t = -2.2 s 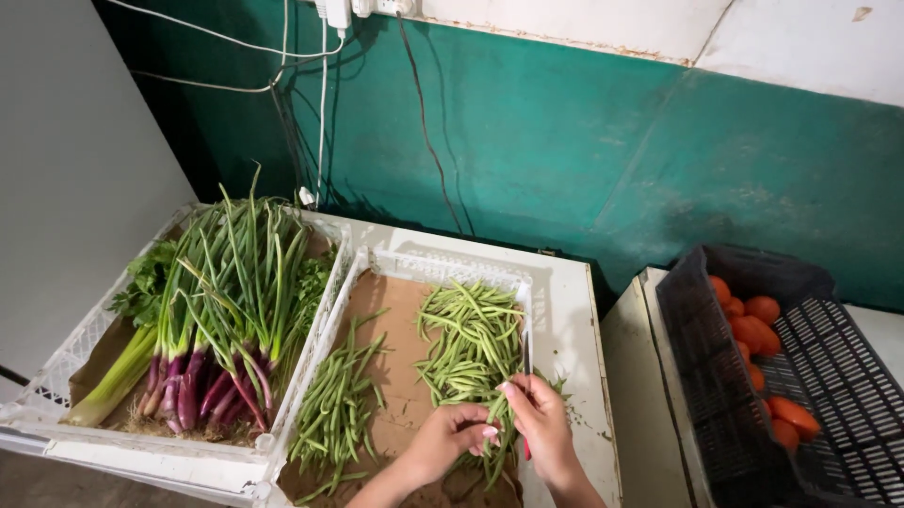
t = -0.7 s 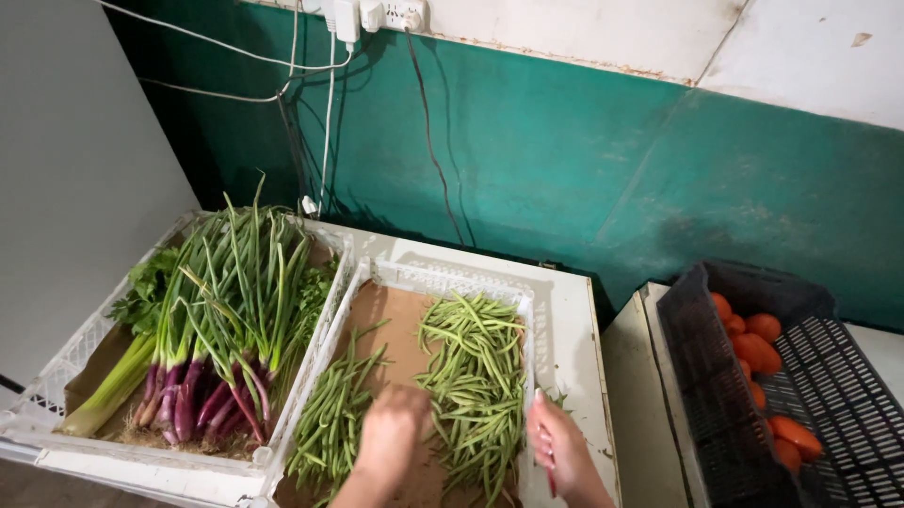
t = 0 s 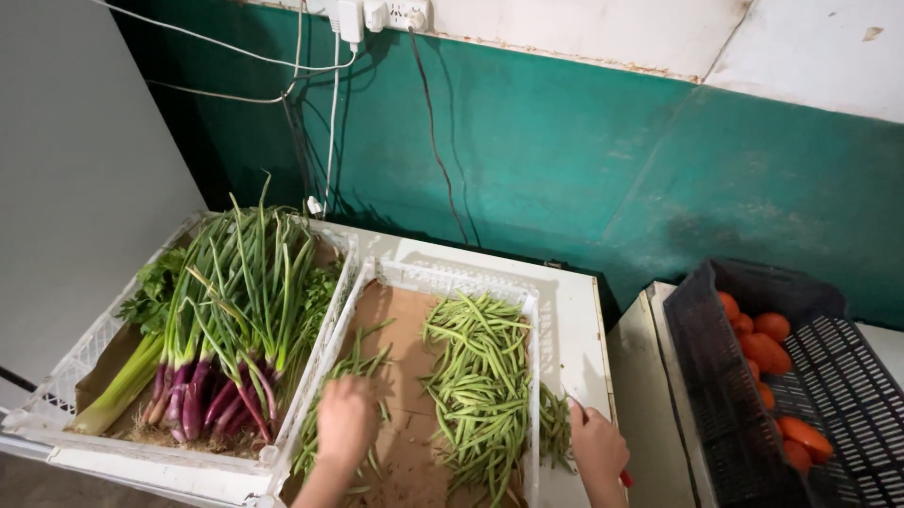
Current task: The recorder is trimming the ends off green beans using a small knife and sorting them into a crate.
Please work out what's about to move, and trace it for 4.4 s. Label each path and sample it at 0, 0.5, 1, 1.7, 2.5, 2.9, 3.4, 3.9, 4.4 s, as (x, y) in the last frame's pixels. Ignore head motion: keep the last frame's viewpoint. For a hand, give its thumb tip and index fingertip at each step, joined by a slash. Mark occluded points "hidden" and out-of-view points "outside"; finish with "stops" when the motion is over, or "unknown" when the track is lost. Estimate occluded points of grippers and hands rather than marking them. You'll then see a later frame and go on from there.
small red-handled knife: (588, 426) (550, 419) (539, 419) (532, 416) (538, 408) (560, 408) (545, 399) (531, 416) (539, 415)
left hand: (357, 405)/(361, 402) (484, 441)/(481, 426) (478, 446)/(474, 429) (481, 437)/(473, 427) (463, 424)/(458, 415) (462, 456)/(455, 444) (465, 460)/(458, 449) (440, 450)/(437, 444) (464, 441)/(460, 433)
right hand: (572, 404)/(582, 420) (531, 414)/(550, 414) (523, 417)/(544, 412) (529, 414)/(541, 396) (533, 404)/(546, 390) (555, 407)/(567, 388) (541, 402)/(551, 385) (530, 415)/(544, 397) (535, 417)/(548, 402)

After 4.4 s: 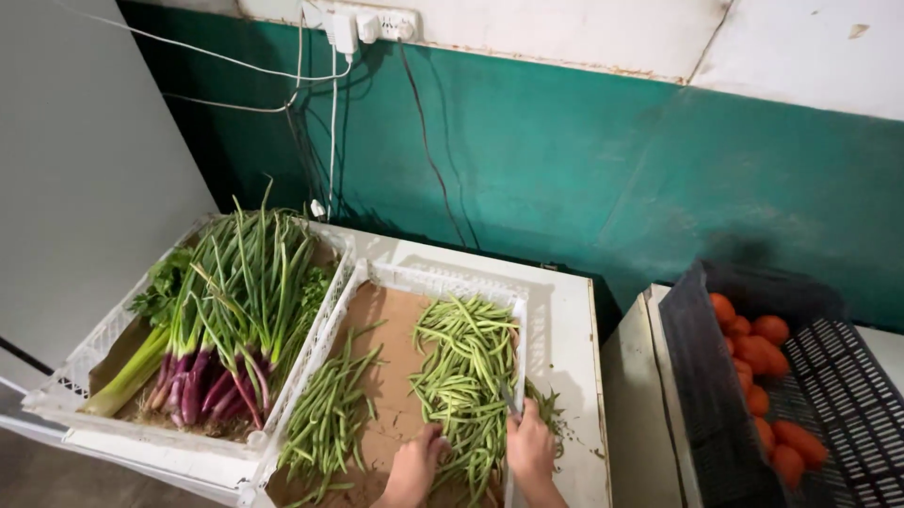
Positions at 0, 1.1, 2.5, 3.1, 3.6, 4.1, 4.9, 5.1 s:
small red-handled knife: (516, 415) (521, 389) (513, 420) (513, 422) (498, 437) (500, 392) (512, 389) (543, 393)
green bean: (436, 436) (489, 388) (472, 384) (477, 385) (477, 399) (473, 398) (422, 385) (310, 394)
left hand: (441, 439)/(438, 431) (476, 405)/(483, 399) (430, 370)/(440, 377) (449, 382)/(454, 377) (473, 399)/(479, 397) (468, 405)/(465, 394) (423, 392)/(425, 387) (322, 401)/(325, 400)
right hand: (510, 416)/(525, 402) (502, 366)/(500, 371) (489, 412)/(481, 413) (509, 393)/(496, 404) (489, 406)/(479, 419) (487, 396)/(501, 409) (506, 391)/(501, 410) (542, 386)/(538, 411)

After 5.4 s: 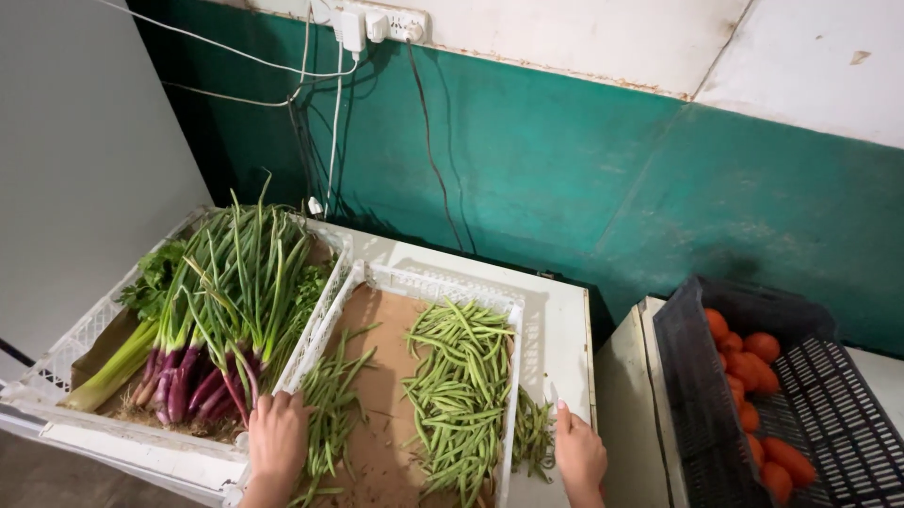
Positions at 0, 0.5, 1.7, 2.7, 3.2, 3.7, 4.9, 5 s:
small red-handled knife: (559, 412) (570, 425) (535, 424) (515, 408) (522, 405) (502, 401) (492, 435) (493, 434)
green bean: hidden hidden (427, 407) (472, 401) (475, 400) (473, 417) (481, 396) (483, 395)
left hand: (308, 407)/(297, 396) (413, 407)/(401, 412) (431, 405)/(414, 404) (456, 412)/(455, 414) (434, 386)/(446, 392) (467, 425)/(466, 415) (454, 432)/(470, 403) (456, 430)/(472, 403)
right hand: (562, 405)/(561, 424) (553, 422)/(568, 427) (518, 424)/(530, 428) (491, 398)/(488, 392) (505, 402)/(499, 395) (484, 417)/(488, 419) (490, 421)/(498, 460) (493, 421)/(500, 460)

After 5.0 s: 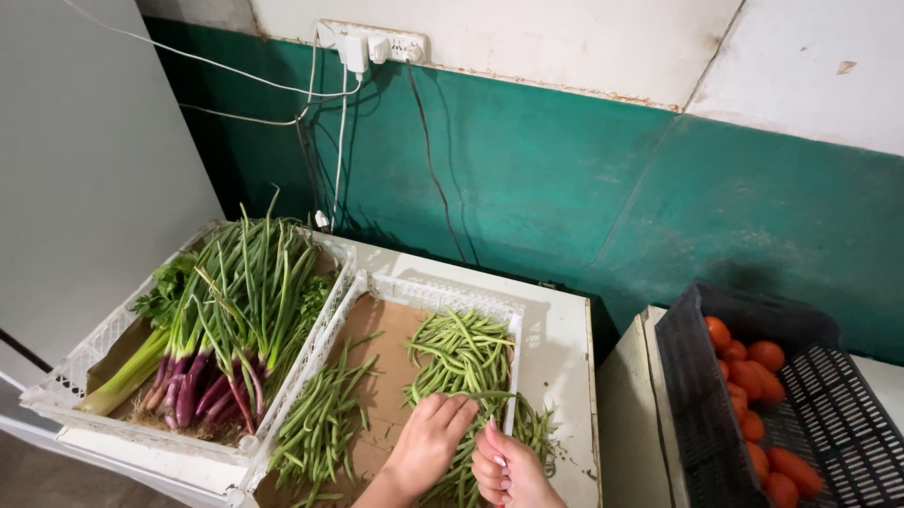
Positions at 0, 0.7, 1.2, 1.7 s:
small red-handled knife: (494, 435) (494, 415) (490, 414) (489, 442)
green bean: (483, 395) (474, 400) (473, 403) (463, 409)
right hand: (494, 422)/(501, 460) (484, 426)/(491, 437) (490, 419)/(489, 434) (485, 420)/(489, 455)

